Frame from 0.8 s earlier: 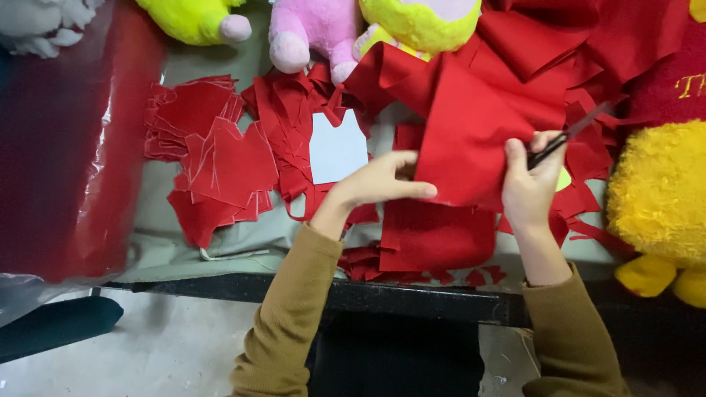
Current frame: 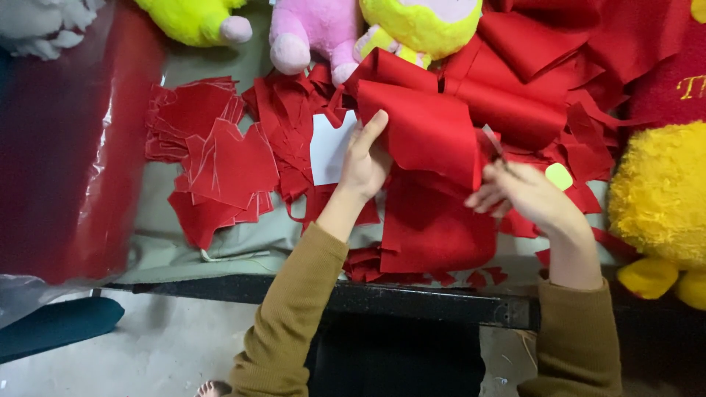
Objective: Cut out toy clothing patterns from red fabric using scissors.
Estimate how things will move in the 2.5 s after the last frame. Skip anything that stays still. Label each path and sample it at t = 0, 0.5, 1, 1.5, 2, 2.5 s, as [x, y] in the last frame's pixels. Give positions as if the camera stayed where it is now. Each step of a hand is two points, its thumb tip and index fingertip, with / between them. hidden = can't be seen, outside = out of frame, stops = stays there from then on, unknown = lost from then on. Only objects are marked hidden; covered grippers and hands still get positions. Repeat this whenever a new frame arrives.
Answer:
long red fabric strip: [425, 124] [432, 131] [427, 150] [430, 150] [450, 109] [441, 127]
black-handled thread snips: [495, 148] [514, 138] [533, 129] [488, 178] [487, 151] [481, 149]
left hand: [385, 114]/[392, 101] [418, 154]/[407, 157] [437, 198]/[442, 189] [409, 125]/[411, 109] [443, 53]/[426, 28] [417, 161]/[386, 116]
right hand: [492, 161]/[482, 184] [467, 150]/[463, 130] [512, 144]/[501, 150] [472, 204]/[468, 165] [474, 165]/[485, 140] [464, 157]/[481, 135]

